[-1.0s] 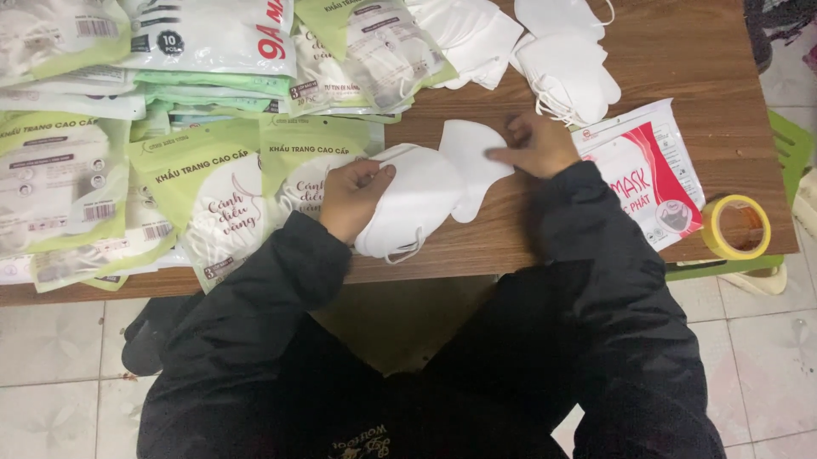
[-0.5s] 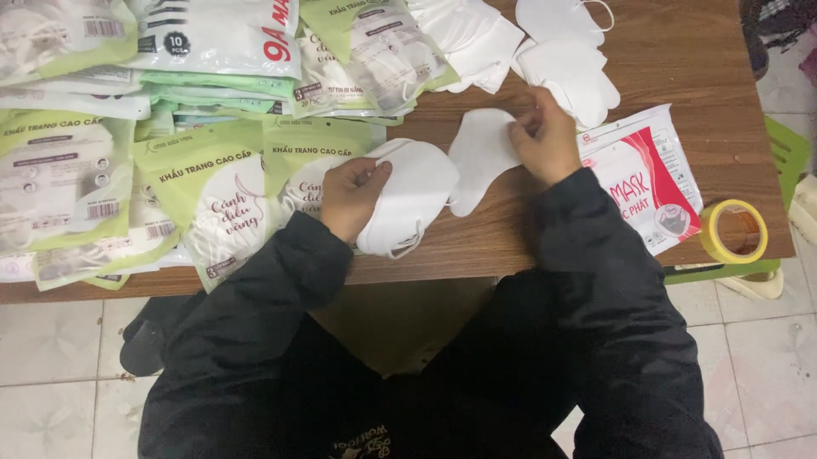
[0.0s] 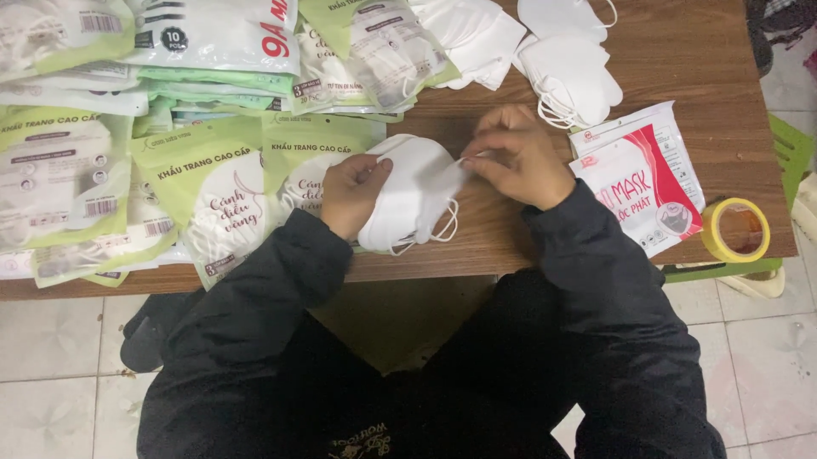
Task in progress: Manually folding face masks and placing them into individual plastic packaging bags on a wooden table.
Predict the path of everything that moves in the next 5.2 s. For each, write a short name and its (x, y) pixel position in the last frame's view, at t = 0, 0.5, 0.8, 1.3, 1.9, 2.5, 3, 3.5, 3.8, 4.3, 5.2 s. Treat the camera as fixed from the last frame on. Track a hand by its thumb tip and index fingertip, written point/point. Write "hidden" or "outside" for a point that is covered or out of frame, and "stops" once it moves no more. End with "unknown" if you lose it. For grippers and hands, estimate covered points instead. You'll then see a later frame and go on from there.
stack of white folded face masks: (398, 198) (413, 206) (412, 199) (412, 197) (411, 196) (410, 195) (408, 195) (405, 195) (400, 192) (408, 202) (450, 157)
white folded face mask: (421, 182) (428, 198) (423, 191) (422, 190) (420, 189) (418, 189) (415, 189) (413, 188) (408, 186) hidden hidden
white folded face mask: (574, 77) (574, 77) (574, 77) (574, 75) (573, 75) (576, 77) (556, 103) (486, 155) (492, 146) (420, 196) hidden
left hand: (380, 158)/(381, 163) (410, 168)/(405, 170) (389, 162)/(387, 164) (390, 162)/(390, 164) (390, 161)/(387, 163) (391, 160)/(389, 168) (385, 160)/(387, 171) (384, 160)/(384, 163) (375, 156)/(376, 158) (409, 162)/(401, 163) (419, 206)/(416, 150)
right hand: (467, 162)/(467, 155) (440, 159)/(439, 155) (475, 131)/(472, 126) (575, 116)/(613, 90) (614, 92)/(609, 70) (597, 111)/(609, 95) (551, 98)/(550, 79) (488, 139)/(500, 104) (502, 133)/(509, 126) (431, 176)/(440, 153) (469, 185)/(455, 160)

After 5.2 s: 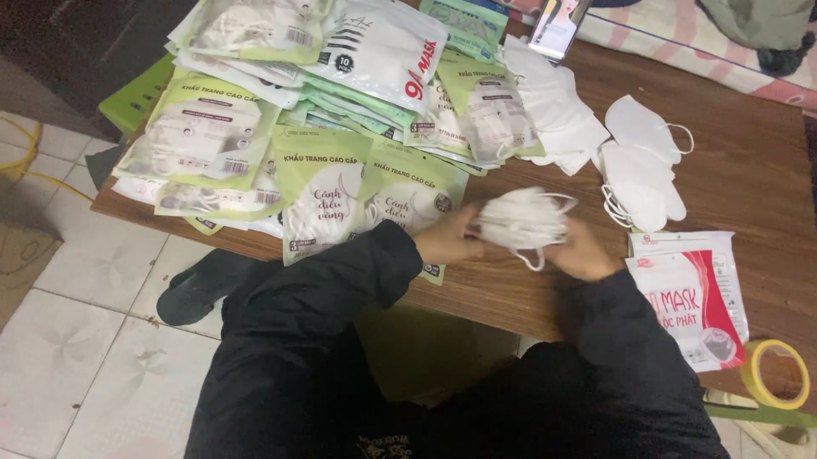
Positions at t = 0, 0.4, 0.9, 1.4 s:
stack of white folded face masks: (521, 219) (506, 224) (512, 234) (496, 215)
left hand: (483, 251)/(493, 204) (489, 248)/(487, 237) (490, 168)/(492, 196) (506, 218)/(486, 205)
right hand: (529, 248)/(522, 223) (514, 252)/(515, 225) (534, 218)/(542, 195) (508, 219)/(508, 203)

